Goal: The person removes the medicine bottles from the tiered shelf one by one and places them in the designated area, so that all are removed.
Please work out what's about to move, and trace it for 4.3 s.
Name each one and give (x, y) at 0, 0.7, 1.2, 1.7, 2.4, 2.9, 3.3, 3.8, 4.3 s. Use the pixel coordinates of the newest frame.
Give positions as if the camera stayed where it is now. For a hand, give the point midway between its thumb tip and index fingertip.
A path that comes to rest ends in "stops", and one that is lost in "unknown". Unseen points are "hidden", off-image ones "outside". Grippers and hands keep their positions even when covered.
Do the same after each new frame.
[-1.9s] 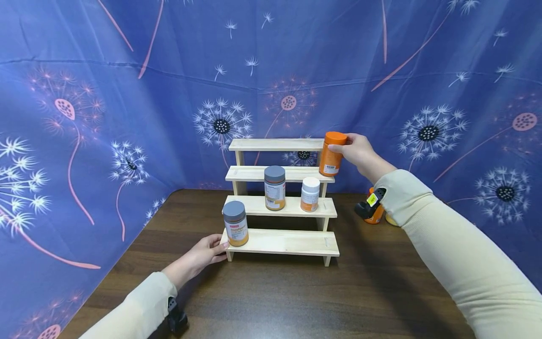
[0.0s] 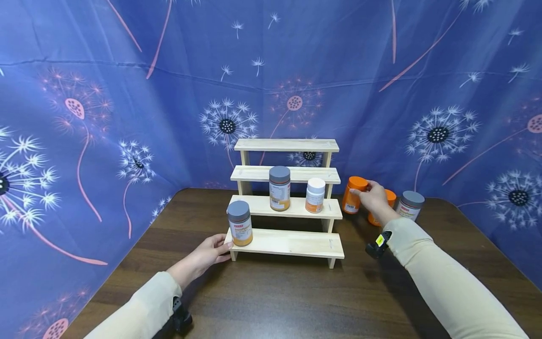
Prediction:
right hand: (366, 186) (366, 195) (366, 195) (371, 189) (369, 186) (364, 185) (355, 186) (337, 193) (322, 193)

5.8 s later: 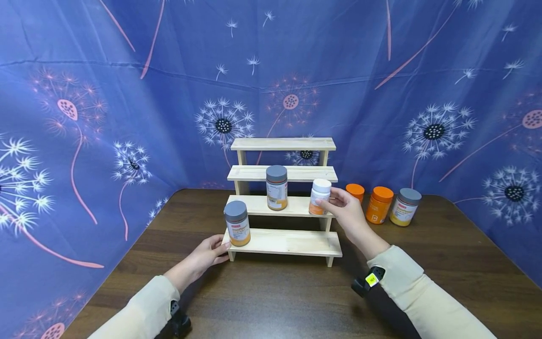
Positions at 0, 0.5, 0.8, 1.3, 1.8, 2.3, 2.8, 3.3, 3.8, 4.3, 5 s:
small white medicine bottle: (319, 197) (329, 200) (334, 200) (339, 201) (343, 201) (352, 204) (366, 205) (380, 211) (391, 216) (404, 221) (414, 227)
right hand: (327, 195) (337, 197) (343, 198) (348, 198) (352, 200) (362, 202) (376, 203) (390, 209) (403, 216) (417, 222) (428, 228)

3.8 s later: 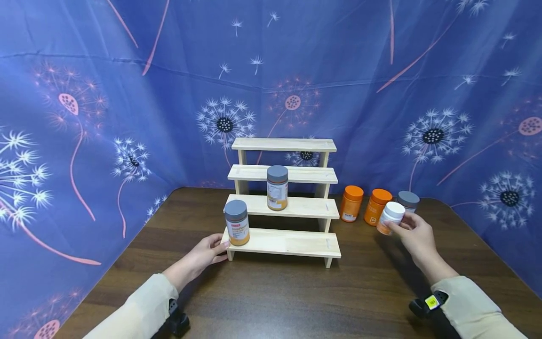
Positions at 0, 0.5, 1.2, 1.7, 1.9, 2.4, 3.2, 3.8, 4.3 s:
small white medicine bottle: (390, 218) (402, 223) (412, 229) stops
right hand: (401, 218) (415, 224) (425, 230) (426, 231) (427, 230) (426, 221) (430, 206) (412, 203) (403, 201)

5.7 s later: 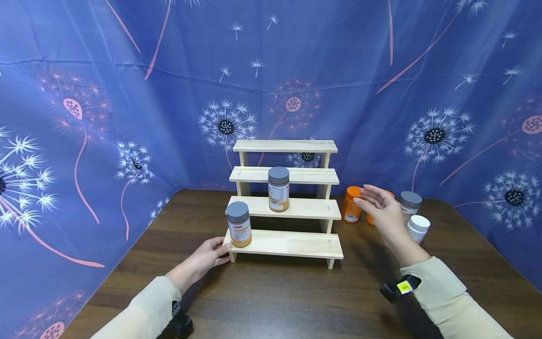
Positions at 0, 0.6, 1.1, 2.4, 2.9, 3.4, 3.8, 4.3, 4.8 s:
medicine bottle with grey lid: (279, 189) (279, 189) (279, 189) (278, 189) (280, 191) (282, 191) (286, 191) (296, 191) (303, 190)
right hand: (366, 192) (345, 187) (326, 187) (283, 190) (282, 193) (285, 193) (290, 192) (300, 191) (305, 190)

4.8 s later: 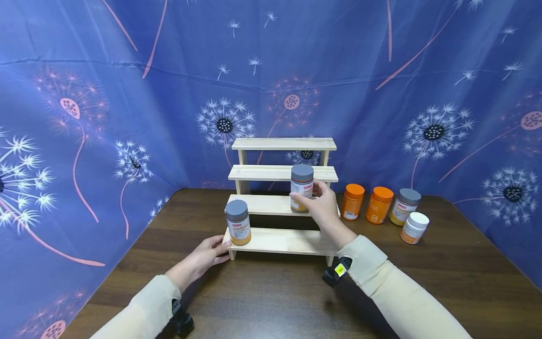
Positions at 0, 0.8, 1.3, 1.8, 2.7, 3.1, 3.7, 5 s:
medicine bottle with grey lid: (302, 188) (315, 190) (330, 190) (343, 192) (354, 200) (365, 206) (378, 214) (387, 222)
right hand: (304, 188) (319, 189) (334, 188) (349, 192) (361, 198) (371, 206) (384, 215) (394, 222)

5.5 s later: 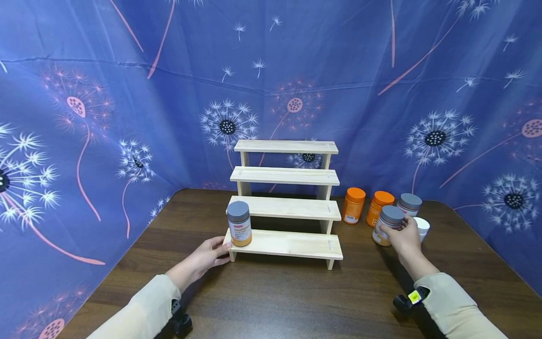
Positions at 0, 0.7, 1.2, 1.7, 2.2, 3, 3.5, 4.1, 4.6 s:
right hand: (401, 221) (407, 205) (403, 195) (381, 193) (348, 196) (302, 196) (276, 200) (250, 210) (240, 212)

